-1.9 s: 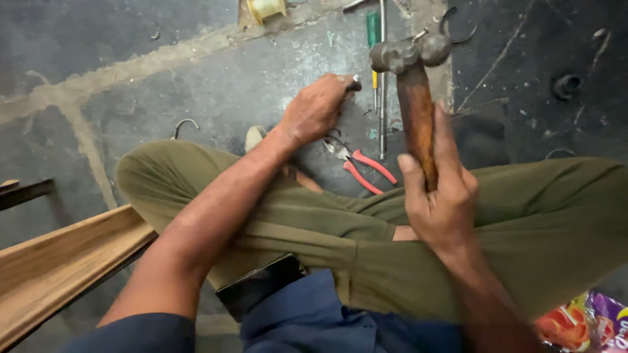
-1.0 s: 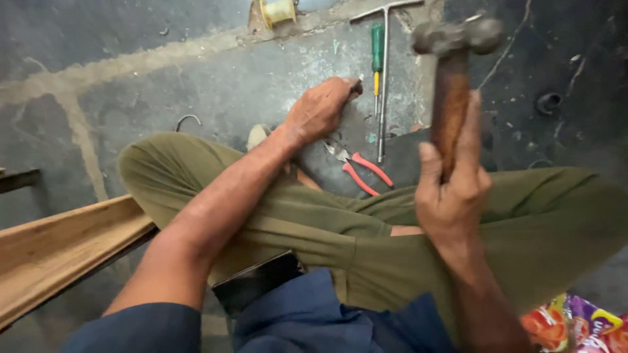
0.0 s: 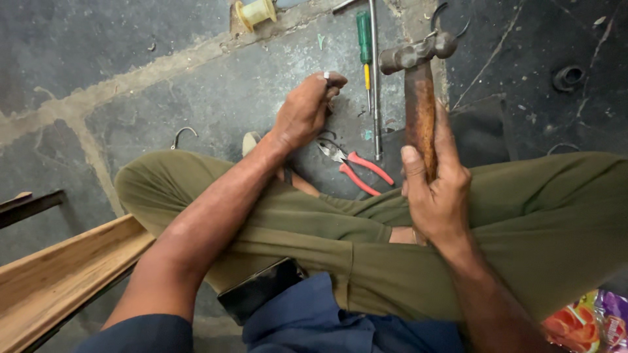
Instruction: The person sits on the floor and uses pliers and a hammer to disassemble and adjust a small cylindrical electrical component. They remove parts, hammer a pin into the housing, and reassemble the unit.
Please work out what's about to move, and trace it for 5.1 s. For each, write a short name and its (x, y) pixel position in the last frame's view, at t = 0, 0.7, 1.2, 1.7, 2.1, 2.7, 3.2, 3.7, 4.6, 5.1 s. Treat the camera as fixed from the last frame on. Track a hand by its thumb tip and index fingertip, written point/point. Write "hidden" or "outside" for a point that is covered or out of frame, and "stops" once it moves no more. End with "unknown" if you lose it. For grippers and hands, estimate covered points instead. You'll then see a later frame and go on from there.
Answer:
ball-peen hammer with wooden handle: (420, 113) (387, 109) (490, 96) (435, 103) (423, 112) (408, 120) (404, 115) (384, 97) (456, 92) (425, 116)
thin dark metal punch: (326, 84) (348, 87) (362, 76) (333, 72) (318, 82) (311, 84) (314, 82) (343, 72) (313, 75) (271, 81)
left hand: (332, 90)/(339, 79) (342, 92)/(347, 84) (351, 89)/(361, 75) (338, 82)/(343, 73) (328, 86)/(333, 77) (317, 88)/(327, 77) (320, 92)/(330, 79) (339, 84)/(344, 72) (324, 80)/(332, 66) (288, 80)/(298, 66)
right hand: (408, 147)/(438, 102) (387, 155)/(411, 101) (437, 150)/(438, 134) (423, 135)/(452, 88) (411, 149)/(438, 102) (399, 155)/(426, 108) (395, 155)/(426, 106) (387, 137)/(409, 79) (440, 123)/(471, 74) (417, 150)/(439, 105)

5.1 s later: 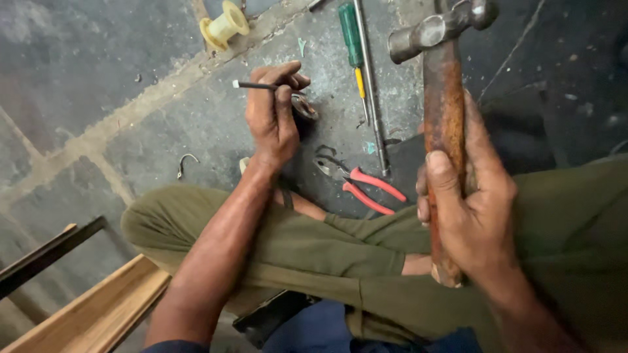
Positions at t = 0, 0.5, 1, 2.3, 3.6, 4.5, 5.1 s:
ball-peen hammer with wooden handle: (444, 110) (436, 114) (433, 115) (435, 117) (411, 99) (418, 102) (368, 118)
thin dark metal punch: (267, 87) (273, 88) (285, 87) (330, 90) (315, 66) (333, 68) (301, 68)
left hand: (284, 84)/(294, 65) (288, 87)/(292, 58) (296, 90)/(301, 69) (324, 101)/(334, 81) (321, 74)/(322, 69) (326, 80)/(334, 64) (322, 82)/(325, 64)
right hand: (435, 154)/(461, 92) (427, 160)/(450, 101) (425, 158)/(448, 98) (421, 165)/(469, 106) (408, 144)/(440, 85) (419, 158)/(467, 92) (381, 166)/(393, 112)

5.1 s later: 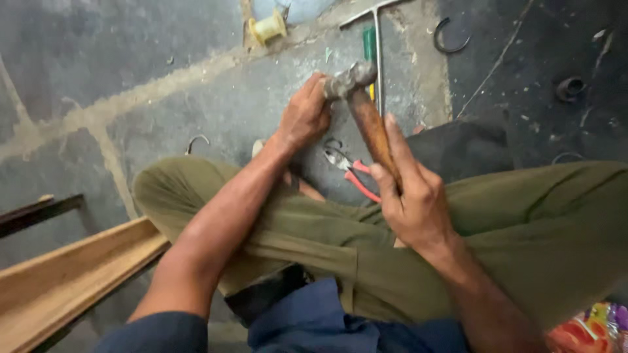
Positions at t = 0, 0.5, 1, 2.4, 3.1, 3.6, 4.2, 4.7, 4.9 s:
ball-peen hammer with wooden handle: (369, 126) (432, 118) (418, 128) (412, 130) (413, 105) (405, 91) (414, 98) (400, 108) (400, 107)
thin dark metal punch: (310, 85) (286, 78) (290, 81) (284, 70) (323, 76) (341, 76) (320, 73) (303, 73) (305, 71)
left hand: (323, 103)/(330, 87) (294, 78)/(302, 75) (293, 78)/(298, 75) (293, 78)/(297, 73) (328, 85)/(325, 81) (345, 83)/(340, 79) (327, 79)/(327, 79) (310, 77)/(315, 80) (313, 77)/(316, 80)
right hand: (375, 169)/(391, 121) (435, 143)/(434, 102) (426, 144)/(416, 111) (426, 140)/(407, 112) (405, 148)/(442, 94) (402, 141)/(434, 77) (407, 134)/(439, 86) (397, 137)/(418, 96) (397, 135)/(417, 95)

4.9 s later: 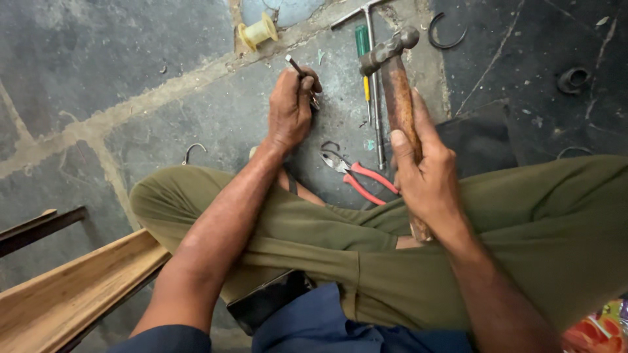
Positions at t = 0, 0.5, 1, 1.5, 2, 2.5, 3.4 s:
ball-peen hammer with wooden handle: (398, 105) (377, 100) (411, 93) (401, 94) (392, 100) (389, 101) (360, 108)
thin dark metal punch: (300, 73) (329, 78) (333, 80) (301, 70) (293, 73) (298, 73) (325, 85)
left hand: (309, 78)/(312, 81) (327, 87)/(327, 84) (329, 88)/(333, 83) (309, 77)/(313, 79) (301, 74)/(308, 78) (305, 76)/(311, 80) (319, 87)/(323, 82)
right hand: (396, 134)/(415, 91) (377, 144)/(403, 88) (393, 145)/(417, 90) (396, 131)/(425, 84) (391, 136)/(417, 86) (389, 136)/(415, 87) (369, 150)/(382, 95)

